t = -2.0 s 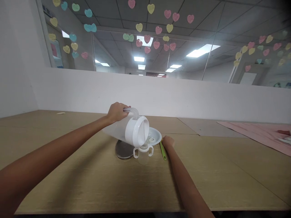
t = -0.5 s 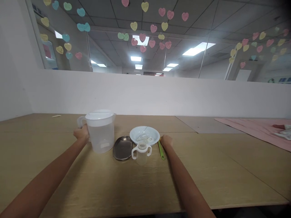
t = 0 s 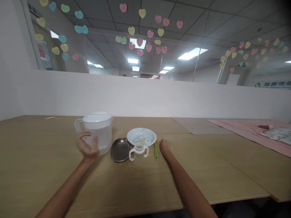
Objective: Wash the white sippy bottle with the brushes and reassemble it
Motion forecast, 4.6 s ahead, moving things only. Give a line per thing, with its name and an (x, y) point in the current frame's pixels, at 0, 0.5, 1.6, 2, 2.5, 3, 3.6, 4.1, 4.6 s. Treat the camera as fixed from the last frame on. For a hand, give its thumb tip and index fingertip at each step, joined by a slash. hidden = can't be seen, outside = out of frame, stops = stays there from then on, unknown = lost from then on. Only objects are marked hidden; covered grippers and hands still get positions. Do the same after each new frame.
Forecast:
yellow sponge brush with green handle: (156, 148) (156, 148) (156, 126) (143, 136) (146, 135) (145, 136) (142, 138) (146, 140) (155, 133)
clear nipple with weighted straw: hidden hidden (128, 136) (129, 136) (129, 138) (127, 133) (125, 132) (123, 129) hidden
left hand: (96, 136)/(92, 135) (137, 139)/(137, 142) (133, 137)/(131, 132) (133, 137)/(132, 134) (133, 138)/(132, 137) (130, 135)/(130, 134) (126, 133)/(127, 131) (124, 130)/(125, 128) unknown
right hand: (162, 142)/(162, 144) (159, 142)/(160, 146) (160, 134)/(160, 137) (151, 137)/(154, 144) (151, 137)/(155, 143) (151, 136)/(155, 143) (148, 138)/(154, 145) (149, 138)/(155, 143) (158, 135)/(159, 134)

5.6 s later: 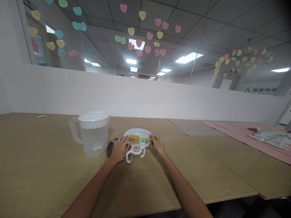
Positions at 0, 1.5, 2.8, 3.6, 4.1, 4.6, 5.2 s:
yellow sponge brush with green handle: (143, 139) hidden (150, 134) (148, 136) (147, 137) (146, 138) (151, 133)
left hand: (131, 143)/(132, 138) (131, 138)/(132, 134) (124, 140)/(126, 140) (132, 140)/(130, 140) (131, 138)/(128, 135) (131, 139)/(128, 135) (130, 137)/(127, 132)

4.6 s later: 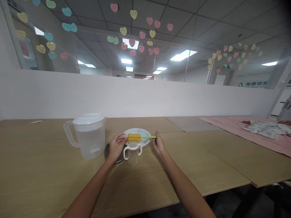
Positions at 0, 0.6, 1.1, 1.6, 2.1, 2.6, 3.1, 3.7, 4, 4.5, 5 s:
yellow sponge brush with green handle: (143, 137) (148, 132) (145, 137) (149, 131) (150, 135) (151, 135) (151, 137) (147, 140) (146, 139) (146, 138) (148, 137)
clear dome bottle cap: (126, 138) (126, 136) (126, 137) (128, 137) (123, 136) (119, 143) (118, 142) stops
white screw collar ring: (140, 141) (140, 141) (140, 141) (140, 141) (140, 141) (140, 141) (140, 141) (133, 142) stops
left hand: (128, 139)/(125, 135) (127, 137)/(124, 133) (126, 137)/(124, 133) (127, 138)/(126, 134) (122, 137)/(122, 133) (118, 148)/(121, 149) (117, 145)/(122, 140) (129, 144)/(131, 142) (129, 145)/(130, 142) (130, 145)/(132, 141) (131, 147)/(132, 144)
right hand: (156, 130)/(153, 135) (161, 130)/(159, 134) (156, 129)/(155, 134) (162, 130)/(159, 133) (164, 130)/(160, 135) (167, 131)/(162, 135) (158, 130)/(155, 135) (160, 129)/(155, 136) (161, 129)/(156, 135) (161, 130)/(157, 135) (163, 131)/(160, 135)

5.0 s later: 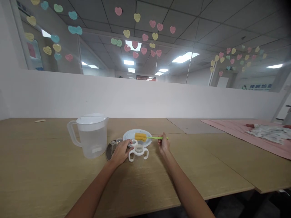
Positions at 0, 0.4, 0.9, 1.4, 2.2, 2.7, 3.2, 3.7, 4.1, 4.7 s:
sippy bottle with white handles: (139, 156) (139, 156) (139, 156) (139, 156) (139, 156) (139, 156) (139, 156) (139, 156) (143, 157) (137, 148)
yellow sponge brush with green handle: (149, 138) (146, 139) (149, 138) (148, 137) (147, 138) (148, 139) (151, 139) (151, 138) (151, 138) (155, 134)
white screw collar ring: (134, 142) (130, 143) (132, 142) (131, 141) (130, 140) (131, 140) (121, 146) (122, 153) stops
left hand: (133, 147)/(133, 145) (133, 146)/(133, 139) (132, 145)/(132, 136) (132, 145)/(131, 137) (131, 144)/(130, 135) (131, 143)/(131, 135) (122, 147)/(122, 142) (122, 147)/(124, 145) (147, 158)/(146, 145) (142, 150)/(138, 140)

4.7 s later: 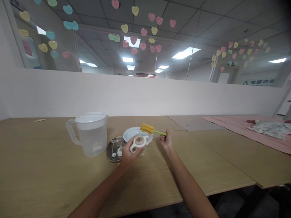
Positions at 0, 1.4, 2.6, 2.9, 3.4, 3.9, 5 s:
sippy bottle with white handles: (138, 146) (122, 137) (145, 156) stops
yellow sponge brush with green handle: (155, 131) (160, 133) hidden hidden hidden (155, 145) (155, 145)
clear nipple with weighted straw: (114, 144) hidden hidden hidden (113, 136) (129, 134) (131, 137)
thin wire straw brush: (140, 130) (140, 130) (135, 138) (139, 136) (137, 121) (134, 115) (143, 124)
left hand: (142, 147)/(138, 137) (128, 136)/(121, 129) (116, 144)/(116, 146) (117, 148)/(117, 149) (114, 140)/(114, 140) (131, 135)/(131, 133) (132, 139)/(135, 139)
right hand: (167, 128)/(165, 133) (167, 131)/(166, 134) (141, 136)/(138, 136) (141, 139)/(138, 141) (139, 128)/(137, 126) (134, 123)/(132, 123) (144, 130)/(142, 128)

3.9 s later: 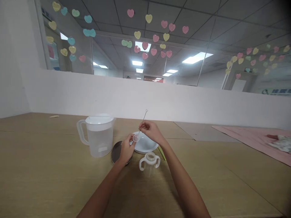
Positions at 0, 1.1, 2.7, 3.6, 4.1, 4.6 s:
clear nipple with weighted straw: (135, 139) (137, 142) (136, 142) (139, 141) (140, 146) (139, 143)
thin wire straw brush: (143, 122) (150, 130) (136, 134) (138, 136) (148, 138) hidden
left hand: (137, 140)/(137, 138) (138, 144)/(140, 144) (138, 141)/(140, 142) (138, 143)/(141, 143) (141, 147)/(143, 148) (139, 145)/(138, 145)
right hand: (141, 129)/(140, 128) (150, 135)/(149, 134) (134, 129)/(134, 137) (141, 122)/(142, 131) (153, 131)/(152, 129) (140, 146)/(137, 144)

